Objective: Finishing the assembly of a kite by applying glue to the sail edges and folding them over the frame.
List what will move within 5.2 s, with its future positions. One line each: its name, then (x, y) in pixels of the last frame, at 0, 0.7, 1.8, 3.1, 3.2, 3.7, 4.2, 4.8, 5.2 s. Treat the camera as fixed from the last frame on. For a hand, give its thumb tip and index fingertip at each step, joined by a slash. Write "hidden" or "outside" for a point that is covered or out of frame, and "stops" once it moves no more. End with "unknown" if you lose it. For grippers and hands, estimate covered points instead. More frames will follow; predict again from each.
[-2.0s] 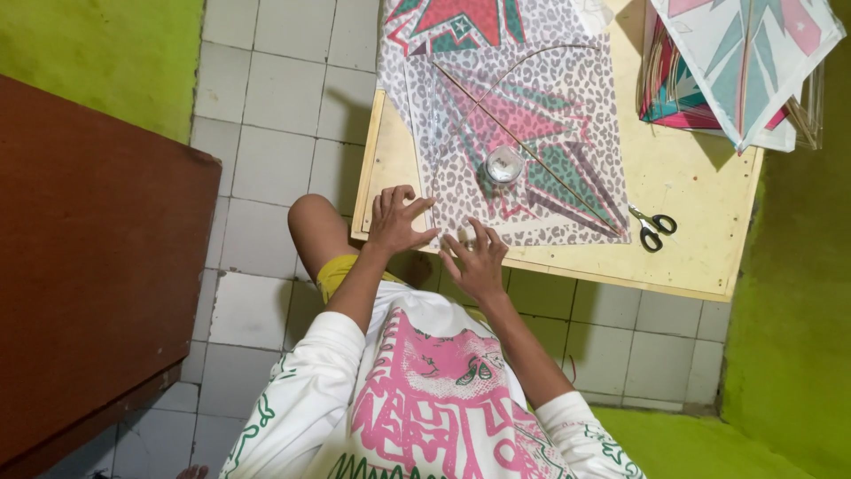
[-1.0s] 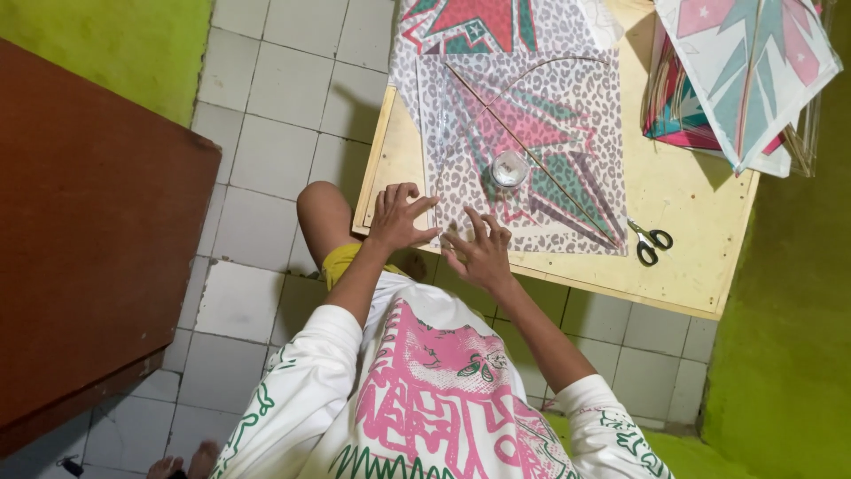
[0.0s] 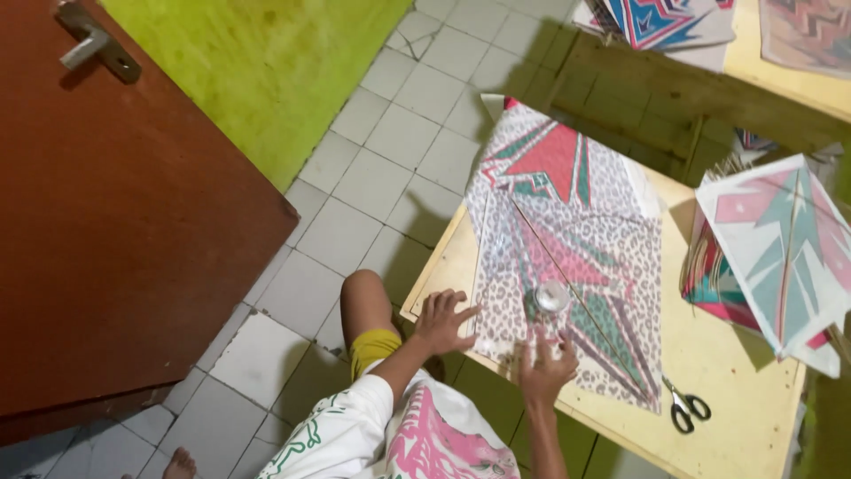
right hand: (526, 343)/(540, 323) (535, 304)/(549, 299) (548, 313)/(563, 306) (491, 366)/(500, 356) (491, 364)/(501, 351) (487, 362)/(500, 348) (491, 365)/(507, 348) (479, 367)/(489, 349) (500, 370)/(515, 357)

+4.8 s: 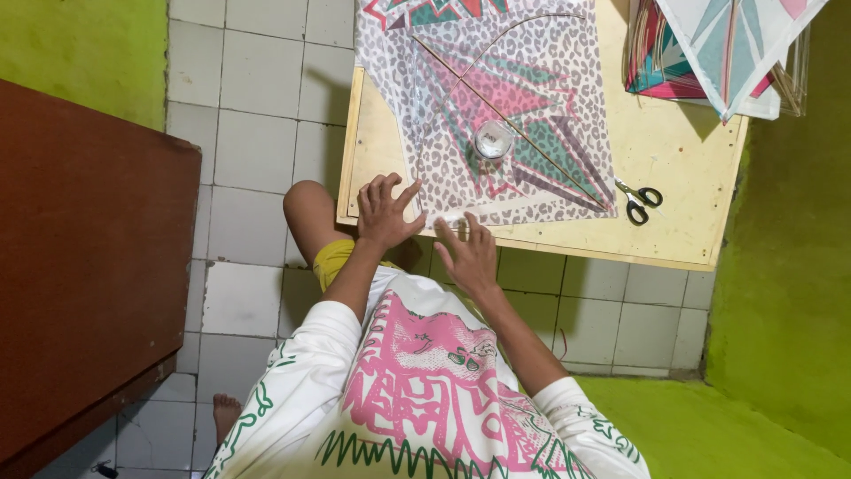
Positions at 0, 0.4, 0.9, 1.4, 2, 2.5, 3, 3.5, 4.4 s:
left hand: (427, 214)/(418, 184) (426, 214)/(419, 184) (426, 213)/(418, 182) (402, 216)/(384, 171) (415, 151)/(413, 108) (432, 187)/(416, 156) (431, 201)/(422, 169) (435, 206)/(420, 169) (426, 210)/(418, 172)
right hand: (435, 242)/(439, 220) (456, 237)/(468, 217) (472, 241)/(479, 220) (466, 227)/(483, 207) (483, 155)/(497, 144) (488, 161)/(498, 153) (496, 170)/(497, 158) (486, 207)/(488, 191) (465, 234)/(467, 219)

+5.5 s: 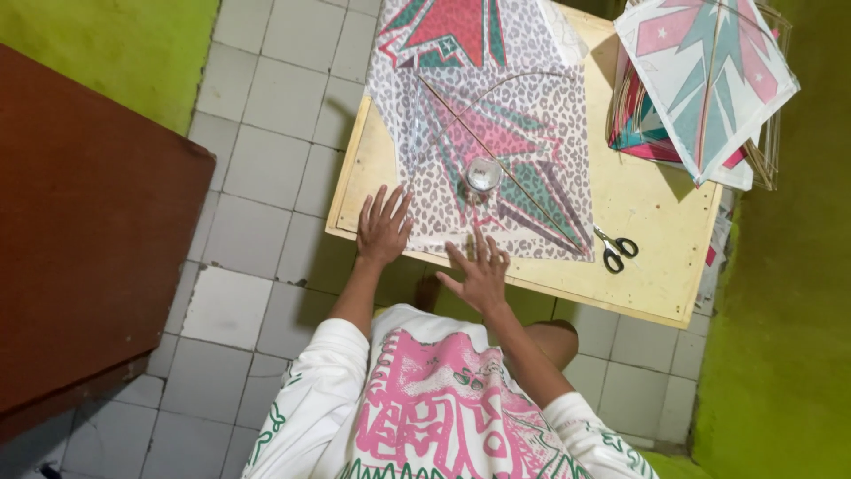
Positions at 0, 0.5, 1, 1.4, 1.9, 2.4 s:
right hand: (435, 270)/(446, 242) (423, 273)/(435, 240) (425, 275)/(437, 240) (432, 267)/(442, 238) (419, 274)/(428, 240) (478, 265)/(489, 241)

